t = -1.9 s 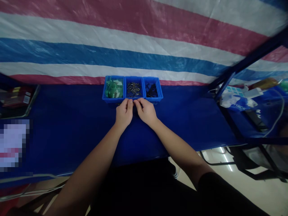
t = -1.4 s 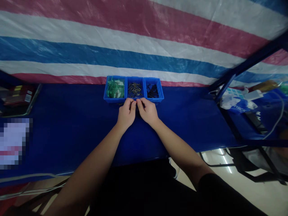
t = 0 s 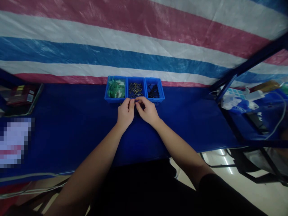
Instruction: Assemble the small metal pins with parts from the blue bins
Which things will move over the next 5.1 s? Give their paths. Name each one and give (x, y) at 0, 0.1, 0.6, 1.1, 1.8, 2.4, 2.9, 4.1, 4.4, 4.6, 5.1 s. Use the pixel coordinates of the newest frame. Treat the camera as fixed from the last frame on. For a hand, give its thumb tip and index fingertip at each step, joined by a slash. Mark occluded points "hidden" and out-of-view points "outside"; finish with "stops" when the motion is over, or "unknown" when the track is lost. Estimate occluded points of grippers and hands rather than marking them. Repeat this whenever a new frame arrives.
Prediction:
right hand: (136, 104)/(135, 100) (136, 104)/(134, 101) (136, 103)/(133, 103) (137, 102)/(136, 107) (135, 105)/(134, 108) (135, 105)/(134, 102) (137, 102)/(137, 104) (138, 102)/(139, 108) (136, 103)/(136, 109) (136, 104)/(134, 108) (137, 105)/(132, 98)

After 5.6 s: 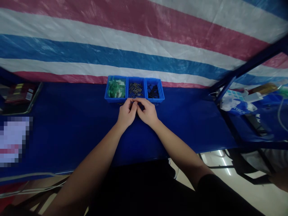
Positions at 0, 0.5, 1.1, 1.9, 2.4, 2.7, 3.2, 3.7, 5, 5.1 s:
left hand: (136, 103)/(137, 103) (135, 102)/(136, 105) (136, 103)/(136, 105) (137, 105)/(138, 104) (137, 104)/(137, 104) (135, 102)/(135, 105) (136, 103)/(135, 103) (133, 101)/(133, 103) (132, 100)/(131, 106) (131, 100)/(131, 105)
right hand: (137, 105)/(133, 100) (136, 107)/(132, 100) (136, 106)/(135, 101) (138, 102)/(138, 98) (139, 101)/(140, 101) (138, 102)/(136, 99) (138, 102)/(137, 104) (136, 104)/(134, 100) (134, 106)/(132, 105) (134, 106)/(132, 105)

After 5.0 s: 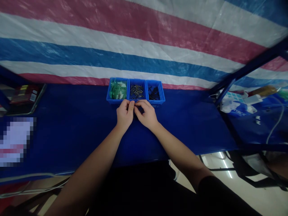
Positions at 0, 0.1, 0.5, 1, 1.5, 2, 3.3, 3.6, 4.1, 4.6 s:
left hand: (133, 102)/(132, 108) (133, 102)/(132, 107) (138, 106)/(138, 103) (137, 105)/(136, 103) (137, 105)/(136, 103) stops
right hand: (136, 107)/(134, 106) (135, 107)/(133, 107) (139, 103)/(136, 105) (138, 103)/(136, 104) (139, 103)/(138, 102) stops

